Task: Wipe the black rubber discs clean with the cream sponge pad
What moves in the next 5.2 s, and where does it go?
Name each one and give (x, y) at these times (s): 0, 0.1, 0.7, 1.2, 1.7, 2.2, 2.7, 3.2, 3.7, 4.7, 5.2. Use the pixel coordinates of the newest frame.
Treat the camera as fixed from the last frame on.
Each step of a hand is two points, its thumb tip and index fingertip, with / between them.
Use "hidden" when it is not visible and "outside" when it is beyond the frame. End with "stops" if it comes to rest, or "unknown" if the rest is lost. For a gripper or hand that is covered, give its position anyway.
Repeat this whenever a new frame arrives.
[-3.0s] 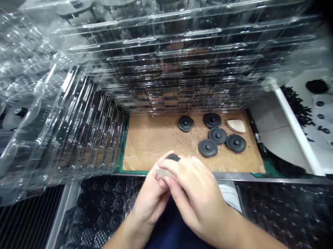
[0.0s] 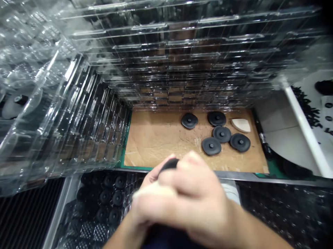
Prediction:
black rubber disc: hidden (167, 164) (164, 158) (170, 166) (168, 166) (162, 156) (174, 177) (165, 169) (163, 159) (171, 174) (166, 168)
cream sponge pad: (142, 194) (180, 142) (156, 169) (177, 178) (183, 168) (193, 172) (172, 189) (193, 195) (192, 198) (191, 189) (200, 172)
right hand: (167, 179)/(151, 184) (180, 146)/(171, 144) (166, 170)/(153, 163) (181, 180)/(169, 179) (190, 168)/(180, 162) (195, 169)/(187, 165) (190, 193)/(176, 184) (200, 192)/(189, 189) (192, 188)/(182, 189) (197, 185)/(185, 180) (201, 173)/(191, 169)

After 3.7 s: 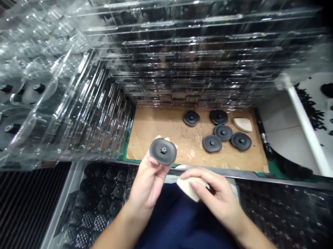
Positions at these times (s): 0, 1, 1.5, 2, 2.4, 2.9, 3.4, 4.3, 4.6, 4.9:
black rubber disc: (163, 151) (170, 163) (166, 158) (169, 155) (170, 163) (166, 148) (168, 158) (169, 176) (181, 188) (180, 188)
cream sponge pad: (189, 187) (189, 178) (198, 164) (192, 173) (181, 178) (185, 184) (176, 170) (195, 169) (198, 170) (186, 174)
left hand: (160, 152)/(157, 135) (166, 168)/(170, 146) (158, 158)/(166, 143) (163, 160)/(169, 144) (171, 171)/(169, 146) (164, 157)/(164, 135) (178, 162)/(175, 144) (159, 185)/(174, 156) (167, 196)/(189, 163) (172, 194)/(188, 164)
right hand: (190, 179)/(180, 179) (195, 174)/(183, 170) (199, 165)/(190, 161) (194, 171)/(185, 166) (187, 177)/(175, 175) (189, 178)/(180, 177) (174, 162)/(161, 158) (198, 165)/(190, 160) (216, 181)/(199, 170) (191, 177)/(170, 179)

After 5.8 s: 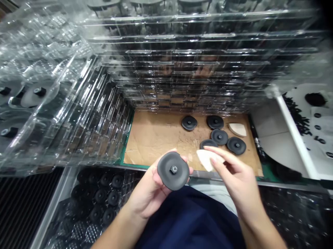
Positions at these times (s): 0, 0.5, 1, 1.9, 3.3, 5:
black rubber disc: (173, 171) (171, 177) (178, 194) (156, 172) (173, 220) outside
cream sponge pad: (207, 159) (167, 162) (163, 185) (176, 152) (170, 156) (170, 156)
left hand: (163, 177)/(178, 153) (183, 180)/(186, 158) (183, 184)/(190, 166) (149, 185)/(152, 154) outside/(172, 180) outside
right hand: (207, 158)/(201, 150) (184, 174)/(169, 160) (185, 183)/(162, 189) (177, 150)/(169, 148) (177, 239)/(172, 216) unknown

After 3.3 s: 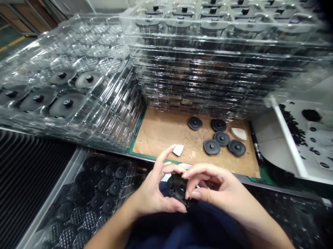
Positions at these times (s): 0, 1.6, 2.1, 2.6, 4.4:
black rubber disc: (181, 190) (31, 68) stops
left hand: (185, 213)/(182, 159) (14, 57)/(3, 53) unknown

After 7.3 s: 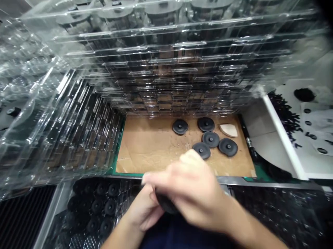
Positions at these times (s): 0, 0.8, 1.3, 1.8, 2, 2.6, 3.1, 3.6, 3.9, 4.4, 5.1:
cream sponge pad: (147, 180) (174, 155) (142, 180) (143, 193) (168, 182) (171, 165) (158, 197) (180, 198) (174, 223) (160, 229) (155, 198)
black rubber disc: (166, 200) (154, 169) (153, 187) (156, 180) (158, 179) (150, 167) (155, 179) (152, 177) (146, 170) (151, 172) (153, 179)
left hand: (164, 189)/(178, 175) (142, 173)/(153, 157) (160, 188)/(159, 163) (155, 193)/(158, 162) (152, 193)/(154, 160) (140, 170)/(147, 155) (154, 182)/(155, 161) (148, 185)/(149, 160) (139, 171)/(142, 151) (148, 173)/(144, 150) (158, 186)/(157, 165)
right hand: (167, 184)/(149, 182) (176, 157)/(173, 150) (147, 181)/(139, 174) (155, 192)/(143, 186) (176, 185)/(166, 180) (173, 167)/(169, 163) (162, 192)/(149, 192) (178, 196)/(167, 191) (169, 216)/(164, 221) (161, 219)/(150, 230) (152, 187)/(138, 186)

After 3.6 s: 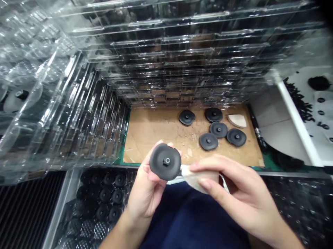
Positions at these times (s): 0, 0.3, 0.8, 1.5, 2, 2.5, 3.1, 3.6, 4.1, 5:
cream sponge pad: (199, 179) (188, 205) (179, 206) (172, 178) (191, 171) (160, 174) (187, 158) (178, 169) (140, 192) outside
black rubber disc: (165, 162) (156, 158) (162, 159) (164, 165) (177, 172) (183, 190) (176, 178) (176, 181) (164, 191) outside
left hand: (163, 169)/(160, 146) (150, 157)/(150, 140) (159, 159)/(152, 139) (171, 171)/(167, 152) (175, 186)/(174, 152) (173, 183)/(188, 171) (164, 184)/(182, 160) (179, 187)/(187, 166) (172, 201)/(167, 156) unknown
right hand: (193, 180)/(182, 174) (182, 200)/(176, 205) (178, 201)/(167, 210) (166, 171)/(152, 171) (195, 169)/(182, 166) (180, 165)/(164, 165) (190, 161)/(185, 153) (186, 171)/(168, 175) (173, 187)/(152, 183) outside

